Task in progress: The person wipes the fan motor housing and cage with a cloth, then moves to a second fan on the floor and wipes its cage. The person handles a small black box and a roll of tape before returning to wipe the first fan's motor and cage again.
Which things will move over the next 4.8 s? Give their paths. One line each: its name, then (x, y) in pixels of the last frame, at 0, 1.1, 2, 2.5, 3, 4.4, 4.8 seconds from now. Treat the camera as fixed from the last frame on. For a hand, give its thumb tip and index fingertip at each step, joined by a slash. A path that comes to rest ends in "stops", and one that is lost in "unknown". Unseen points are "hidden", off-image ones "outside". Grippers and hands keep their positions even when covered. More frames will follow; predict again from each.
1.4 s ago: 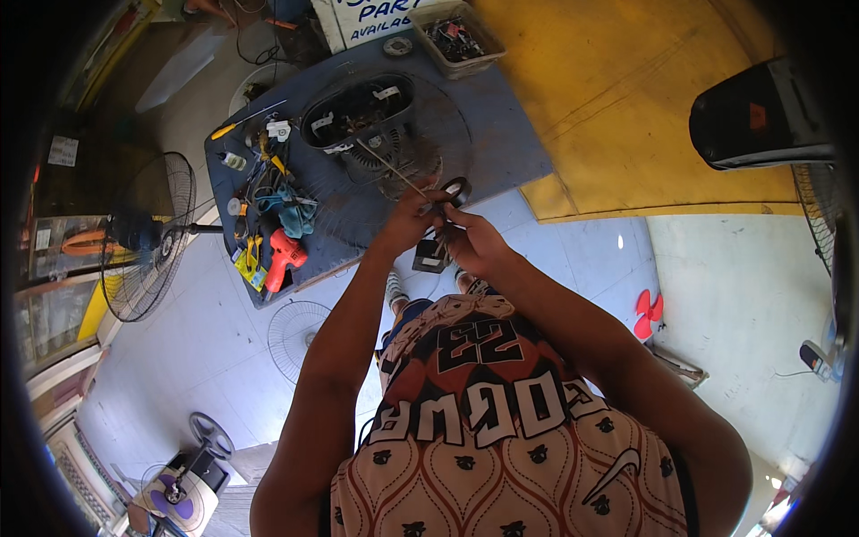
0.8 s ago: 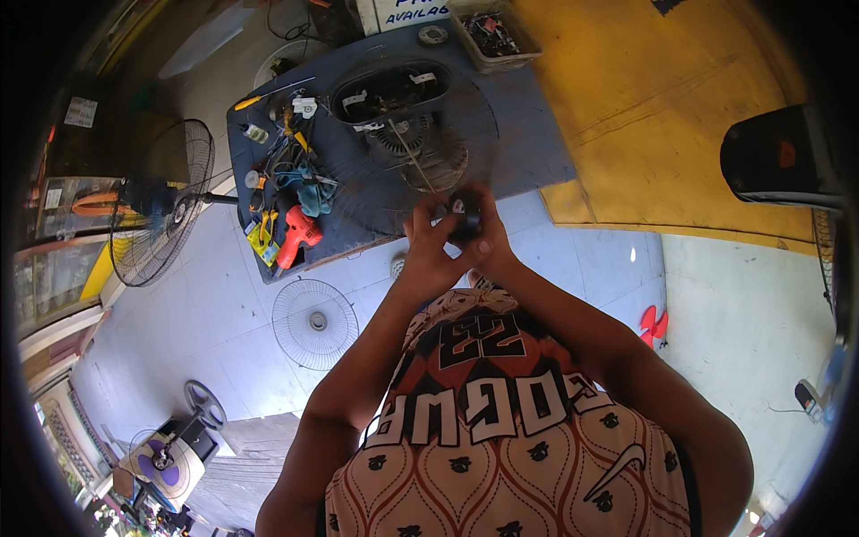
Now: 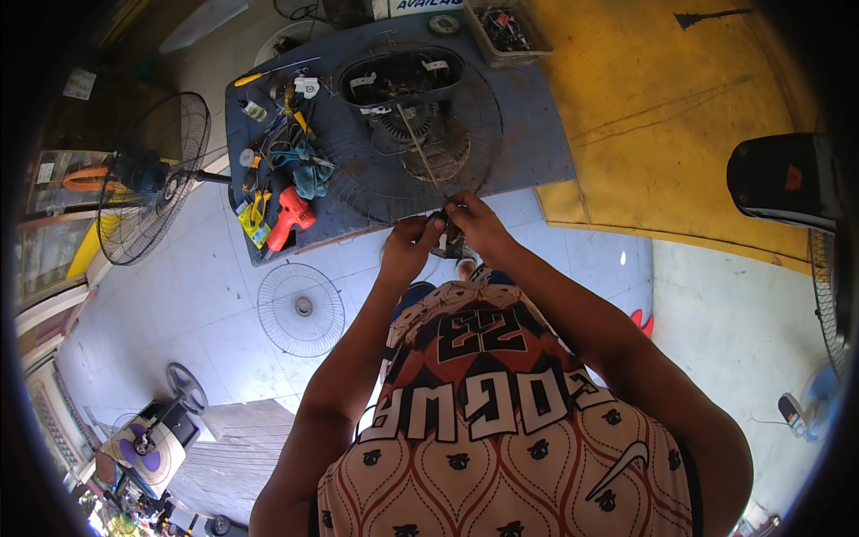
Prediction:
roll of black electrical tape: (434, 228) (429, 230) (427, 227) (453, 191) (464, 171) (437, 214) (426, 208)
small black switch box: (447, 246) hidden (447, 237) (466, 228) (461, 227) hidden (456, 222)
left hand: (437, 223)/(435, 230) (422, 222)/(424, 224) (426, 223)/(424, 234) (450, 203)/(446, 197) (455, 199)/(457, 179) (445, 203)/(438, 224) (433, 204)/(425, 208)
right hand: (447, 206)/(445, 207) (447, 219)/(436, 212) (450, 219)/(447, 212) (465, 201)/(466, 205) (464, 198)/(461, 196) (451, 194)/(452, 191) (448, 194)/(448, 200)

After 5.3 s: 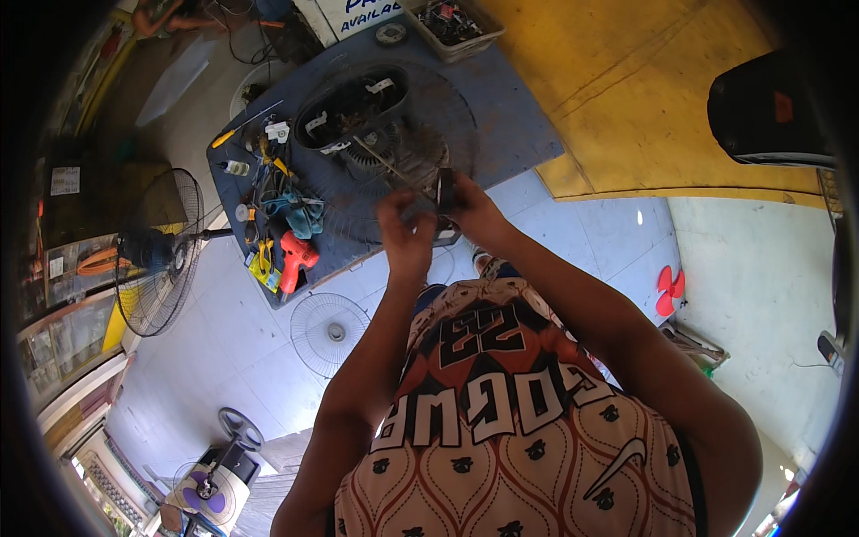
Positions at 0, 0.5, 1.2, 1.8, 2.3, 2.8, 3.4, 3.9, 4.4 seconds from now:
roll of black electrical tape: (446, 189) (417, 233) (428, 252) (472, 193) (451, 229) (417, 257) (426, 245) (440, 208) (470, 203)
grey fan cable with taped end: (400, 177) (391, 186) (394, 192) (403, 178) (394, 186) (392, 193) (396, 184) (403, 172) (399, 176)
left hand: (428, 215)/(408, 186) (413, 233)/(417, 238) (424, 244)/(437, 256) (441, 212)/(452, 179) (464, 258)/(442, 238) (404, 261)/(422, 266) (428, 232)/(438, 246) (446, 213)/(446, 208) (473, 226)/(452, 206)
right hand: (441, 200)/(437, 185) (430, 219)/(423, 221) (413, 214)/(413, 222) (464, 186)/(442, 196) (434, 245)/(441, 198) (429, 254)/(424, 236) (431, 216)/(435, 219) (453, 199)/(450, 210) (445, 213)/(456, 188)

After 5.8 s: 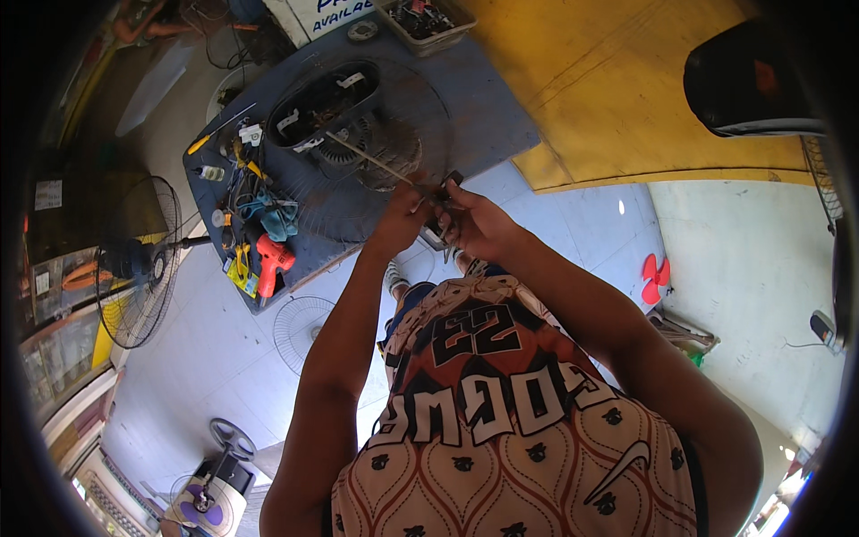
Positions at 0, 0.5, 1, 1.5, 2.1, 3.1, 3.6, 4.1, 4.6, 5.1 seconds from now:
roll of black electrical tape: (448, 184) (429, 201) (401, 254) (411, 254) (447, 192) (437, 218) (412, 264) (410, 254) (416, 215) (458, 183)
grey fan cable with taped end: (381, 166) (365, 176) (367, 185) (368, 181) (379, 172) (369, 176) (370, 187) (373, 179) (382, 172) (383, 168)
left hand: (430, 203)/(436, 186) (448, 227)/(417, 205) (389, 253)/(400, 256) (409, 241)/(423, 258) (429, 210)/(440, 190) (453, 248)/(426, 224) (406, 266)/(412, 269) (414, 244)/(416, 259) (425, 215)/(429, 217) (432, 202)/(428, 176)
right hand: (448, 186)/(435, 192) (416, 228)/(429, 177) (412, 248)/(409, 236) (409, 219)/(409, 228) (438, 207)/(430, 207) (418, 235)/(424, 194) (418, 252)/(410, 229) (413, 228)/(420, 231) (435, 212)/(434, 208) (443, 206)/(436, 205)

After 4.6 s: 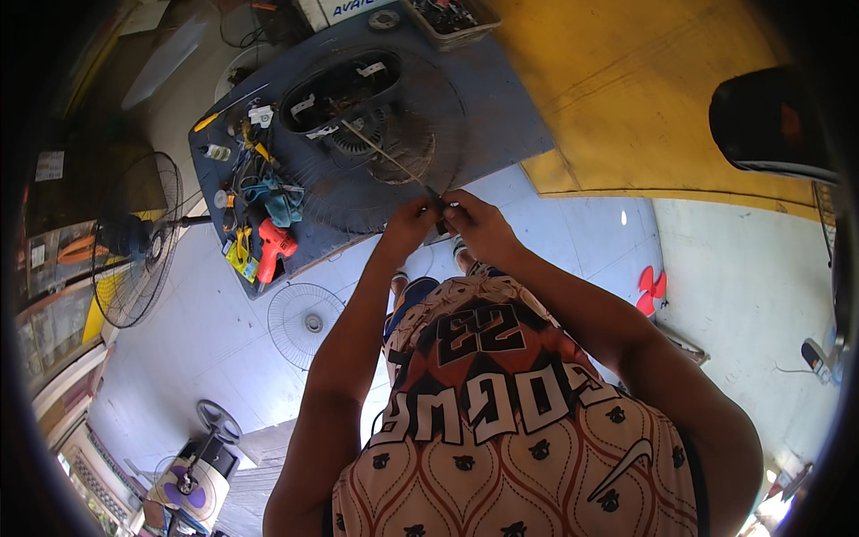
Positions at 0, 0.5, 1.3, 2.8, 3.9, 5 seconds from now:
roll of black electrical tape: (425, 211) (472, 183) (413, 245) (417, 251) (469, 200) (421, 254)
grey fan cable with taped end: (396, 165) (398, 161) (380, 176) (385, 175) (398, 166) (376, 180)
small black switch box: (439, 231) (436, 233) hidden hidden (449, 246) hidden
left hand: (435, 212)/(438, 215) (444, 200)/(442, 173) (406, 239)/(418, 250) (417, 259)/(416, 254) (445, 215)/(445, 196) (424, 242)/(428, 255)
right hand: (447, 211)/(446, 206) (456, 205)/(449, 204) (422, 234)/(420, 231) (436, 246)/(428, 235) (457, 212)/(446, 211) (419, 217)/(418, 225)

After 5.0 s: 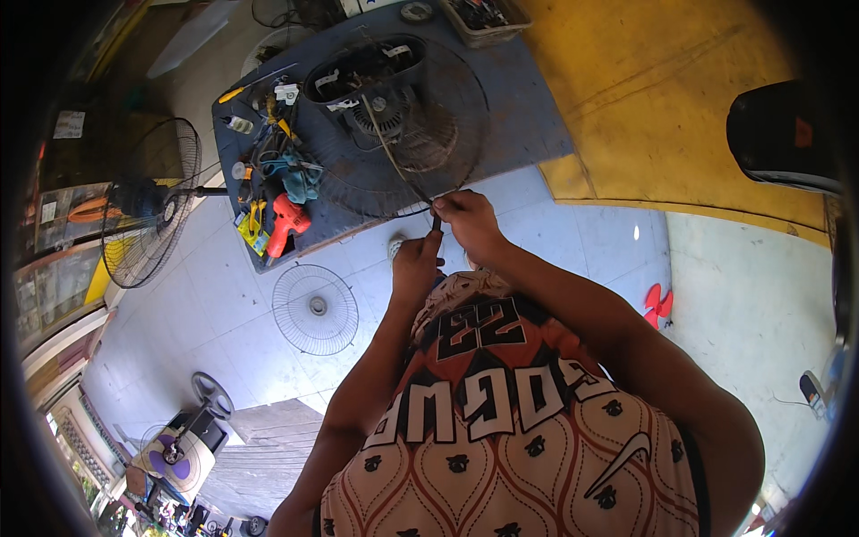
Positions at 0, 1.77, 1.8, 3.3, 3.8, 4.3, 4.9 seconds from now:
roll of black electrical tape: (432, 242) (409, 234) (408, 235) (481, 188) (465, 229) (434, 241) (494, 188)
grey fan cable with taped end: (395, 164) (383, 164) (383, 165) (409, 151) (408, 162) (406, 157) (423, 151)
left hand: (437, 229)/(439, 244) (419, 225)/(411, 223) (420, 224)/(409, 221) (477, 223)/(465, 195) (465, 258)/(460, 233) (445, 227)/(443, 244) (476, 202)/(480, 188)
right hand: (435, 204)/(432, 212) (411, 201)/(405, 210) (410, 199)/(404, 209) (468, 209)/(477, 177) (454, 224)/(446, 214) (442, 211)/(436, 220) (494, 189)/(478, 194)

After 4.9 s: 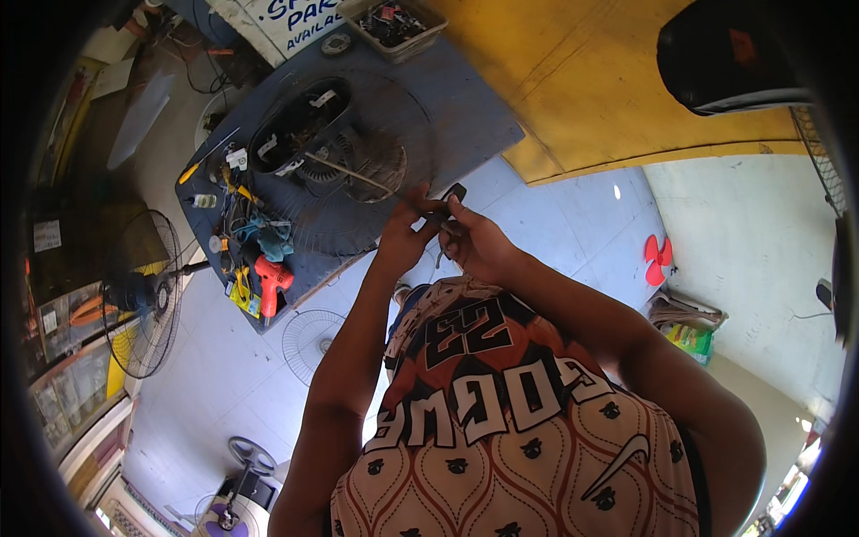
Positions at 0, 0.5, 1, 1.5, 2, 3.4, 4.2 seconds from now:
roll of black electrical tape: (450, 200) (433, 209) (402, 255) (405, 242) (425, 185) (392, 239) (404, 202)
grey fan cable with taped end: (372, 185) (354, 186) (359, 196) (363, 187) (363, 180) (358, 192) (357, 175)
left hand: (437, 218)/(437, 204) (440, 230)/(422, 217) (417, 247)/(410, 254) (415, 237)/(409, 234) (421, 217)/(414, 191) (405, 232)/(399, 233) (412, 225)/(389, 192)
right hand: (448, 203)/(436, 211) (427, 232)/(434, 193) (418, 238)/(411, 233) (424, 223)/(422, 225) (432, 189)/(416, 203) (419, 223)/(424, 221) (425, 217)/(425, 191)

